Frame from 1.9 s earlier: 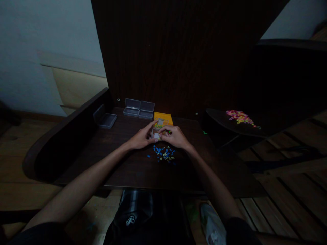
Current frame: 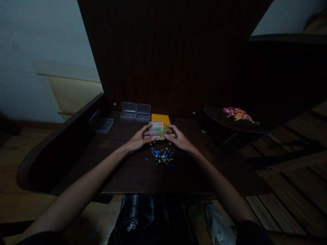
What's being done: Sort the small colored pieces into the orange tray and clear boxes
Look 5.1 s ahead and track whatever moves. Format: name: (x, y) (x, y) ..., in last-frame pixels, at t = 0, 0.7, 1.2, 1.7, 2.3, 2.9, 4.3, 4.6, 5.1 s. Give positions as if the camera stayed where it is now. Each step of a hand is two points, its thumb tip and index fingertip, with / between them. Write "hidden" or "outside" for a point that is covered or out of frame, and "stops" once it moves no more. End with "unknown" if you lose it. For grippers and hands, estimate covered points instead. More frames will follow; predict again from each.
small clear box with white label: (157, 131) (160, 136) (161, 138) (159, 137) (161, 138) (160, 137) (141, 129) stops
left hand: (157, 139)/(154, 125) (162, 148)/(156, 126) (163, 151)/(155, 125) (158, 144)/(156, 130) (158, 146)/(163, 133) (157, 144)/(163, 135) (138, 123)/(136, 114) (133, 115)/(134, 111) (139, 121)/(139, 120)
right hand: (165, 137)/(164, 127) (169, 145)/(169, 131) (168, 149)/(169, 129) (164, 144)/(167, 126) (165, 143)/(163, 135) (164, 143)/(163, 134) (172, 139)/(170, 133) (176, 135)/(172, 132) (177, 134)/(173, 132)

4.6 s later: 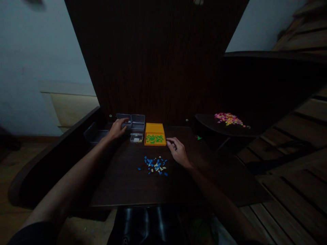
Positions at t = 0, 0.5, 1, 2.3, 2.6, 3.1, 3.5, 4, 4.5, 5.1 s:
small clear box with white label: (136, 138) (136, 138) (136, 138) (136, 138) (136, 138) (137, 129) (138, 126) stops
larger clear hinged box: (138, 123) (138, 123) (137, 118) (162, 139) (162, 139) (163, 138) (162, 138) (162, 139) (160, 141) (158, 143)
left hand: (128, 126)/(129, 121) (134, 130)/(135, 130) (133, 126)/(133, 127) (138, 143)/(140, 140) (134, 142)/(135, 142) (135, 134)/(137, 136) (136, 130)/(138, 132) (140, 132)/(142, 130) (152, 151)/(148, 131) (155, 155)/(148, 130)
right hand: (169, 143)/(166, 140) (170, 142)/(167, 140) (170, 142)/(167, 140) (164, 150)/(170, 132) (165, 150)/(170, 132) (165, 150)/(171, 132) (165, 150)/(170, 132) (164, 150)/(170, 132) (162, 153)/(167, 134) (161, 154)/(165, 135)

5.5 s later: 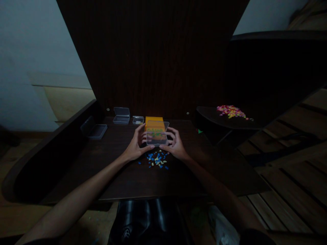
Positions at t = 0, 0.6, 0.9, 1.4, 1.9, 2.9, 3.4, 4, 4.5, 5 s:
larger clear hinged box: (157, 135) (157, 135) (156, 135) (145, 126) (146, 128) stops
left hand: (154, 147)/(146, 123) (154, 149)/(149, 125) (154, 147)/(148, 123) (146, 137)/(134, 117) (147, 139)/(137, 118) (148, 139)/(138, 119) stops
right hand: (160, 147)/(168, 128) (160, 149)/(170, 125) (160, 149)/(168, 126) (165, 148)/(164, 147) (167, 152)/(163, 152) (162, 152)/(163, 153) (163, 147)/(164, 149) (166, 148)/(164, 147) (167, 149)/(164, 148) (166, 155)/(164, 154)

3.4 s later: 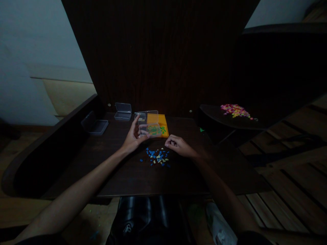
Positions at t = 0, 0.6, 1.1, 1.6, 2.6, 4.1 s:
right hand: (165, 145)/(166, 146) (167, 145)/(166, 145) (168, 147)/(165, 145) (167, 153)/(165, 152) (172, 147)/(172, 149) (172, 148)/(170, 145)

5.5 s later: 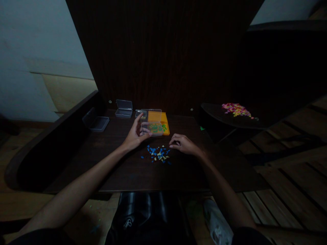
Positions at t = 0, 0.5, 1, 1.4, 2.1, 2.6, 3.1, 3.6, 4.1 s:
larger clear hinged box: (151, 124) (152, 125) (152, 125) (152, 125) (156, 131) (156, 130) (152, 125) stops
left hand: (153, 135)/(144, 113) (153, 135)/(144, 113) (153, 135)/(144, 114) (153, 136)/(145, 114) (157, 142)/(151, 118) (156, 140)/(148, 117) (153, 137)/(144, 115) stops
right hand: (170, 146)/(169, 146) (169, 148)/(165, 147) (169, 146)/(168, 147) (170, 144)/(169, 147) (157, 134)/(155, 135) (161, 132)/(157, 132) (162, 147)/(160, 146) (161, 148)/(157, 147) (162, 150)/(159, 149)

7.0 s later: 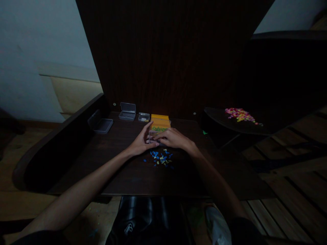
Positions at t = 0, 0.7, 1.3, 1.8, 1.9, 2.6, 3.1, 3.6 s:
larger clear hinged box: (159, 135) (153, 127) (152, 127) (153, 127) (153, 127) (153, 127) (157, 130) (158, 131)
left hand: (159, 145)/(154, 122) (155, 139)/(147, 117) (154, 138)/(146, 116) (154, 138)/(146, 116) (155, 138)/(147, 116) (155, 138)/(146, 116) (157, 142)/(150, 119) (158, 143)/(151, 119)
right hand: (159, 141)/(153, 141) (155, 152)/(152, 152) (158, 151)/(156, 151) (154, 151)/(152, 149) (154, 151)/(152, 149) (154, 152)/(154, 151) (163, 133)/(163, 133) (163, 135)/(162, 135)

